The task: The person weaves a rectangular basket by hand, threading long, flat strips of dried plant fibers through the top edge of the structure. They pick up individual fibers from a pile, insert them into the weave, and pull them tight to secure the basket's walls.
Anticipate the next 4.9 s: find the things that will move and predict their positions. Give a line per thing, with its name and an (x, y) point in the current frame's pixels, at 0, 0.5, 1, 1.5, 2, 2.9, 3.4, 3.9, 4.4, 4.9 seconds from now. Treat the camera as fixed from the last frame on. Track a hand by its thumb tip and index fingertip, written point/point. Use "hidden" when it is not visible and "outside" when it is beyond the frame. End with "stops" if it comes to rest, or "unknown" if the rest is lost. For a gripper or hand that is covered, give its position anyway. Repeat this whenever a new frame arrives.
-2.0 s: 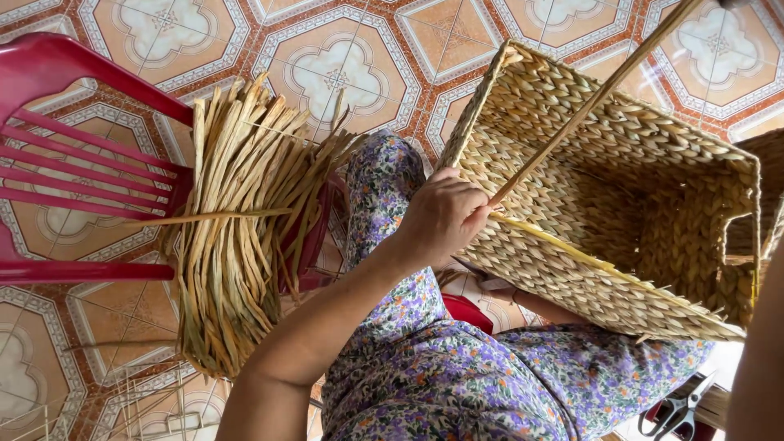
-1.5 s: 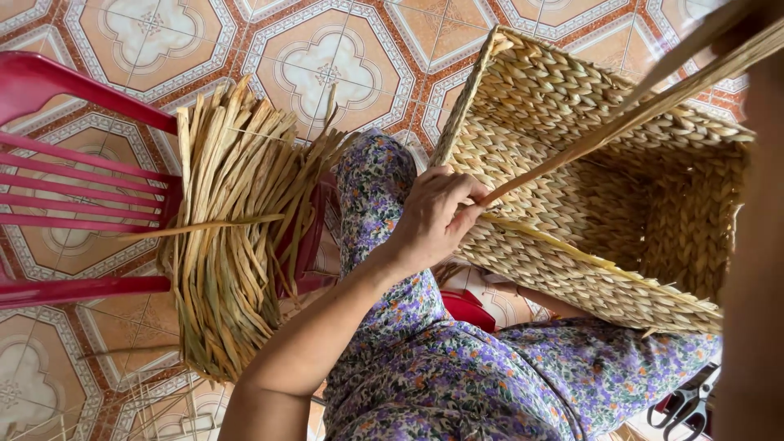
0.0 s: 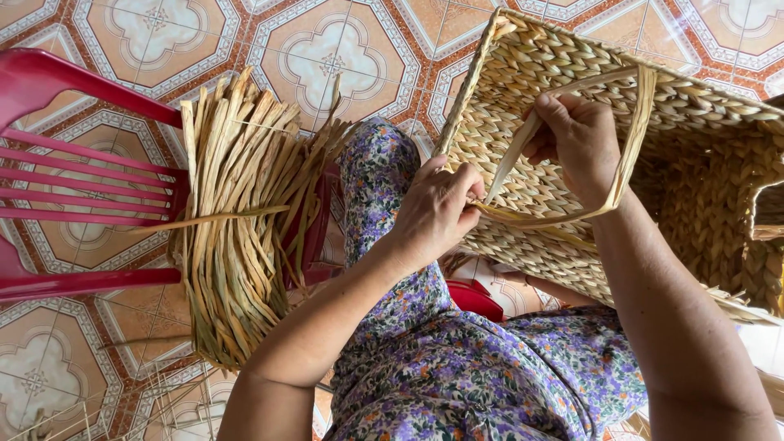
long flat dried fiber strip: (644, 104) (664, 91) (650, 100) (624, 63) (571, 53) (651, 104) (626, 64) (644, 125) (646, 87) (652, 108)
right hand: (545, 97)/(530, 117) (559, 91)/(543, 111) (548, 97)/(533, 115) (518, 121)/(513, 134) (514, 133)/(506, 149) (509, 133)/(502, 146) (503, 144)/(498, 152) (504, 144)/(495, 150) (497, 164)/(490, 167) (497, 171)/(489, 172)

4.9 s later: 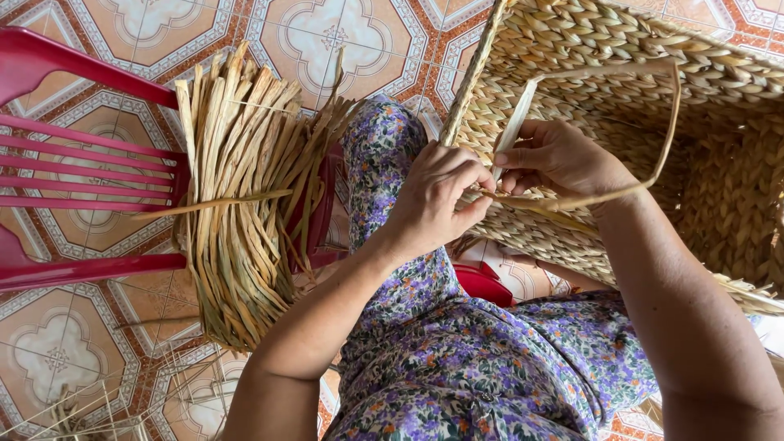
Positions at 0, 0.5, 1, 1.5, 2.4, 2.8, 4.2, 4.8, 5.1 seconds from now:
long flat dried fiber strip: (676, 80) (667, 110) (685, 75) (649, 111) (497, 330) (477, 340) (682, 29) (664, 13) (653, 12)
left hand: (489, 199)/(483, 186) (479, 195)/(478, 183) (484, 184)/(480, 175) (485, 175)/(473, 177) (481, 172)/(469, 176) (480, 172)/(463, 173) (490, 178)/(478, 178) (487, 193)/(477, 186) (485, 193)/(475, 175)
right hand: (504, 153)/(495, 154) (503, 148)/(498, 151) (493, 165)/(493, 162) (525, 173)/(521, 177) (499, 266)/(480, 236) (489, 399)/(488, 382) unknown

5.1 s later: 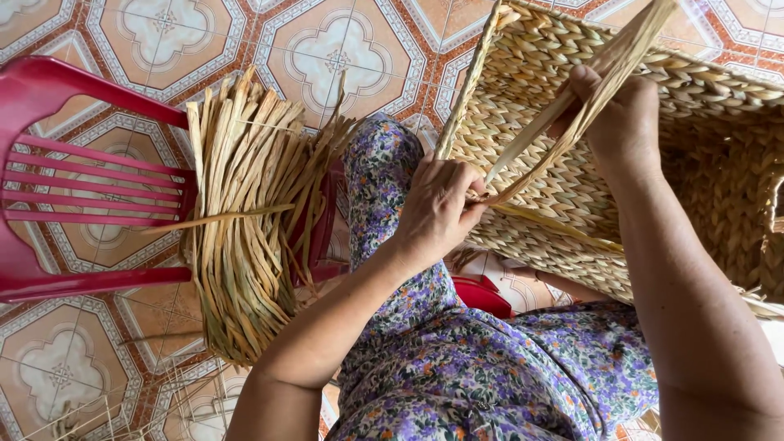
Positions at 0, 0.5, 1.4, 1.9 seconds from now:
long flat dried fiber strip: (639, 34) (611, 41) (599, 59) (508, 122)
right hand: (580, 71)/(567, 93) (565, 82)/(553, 100) (520, 130)/(515, 145) (518, 192)/(527, 175)

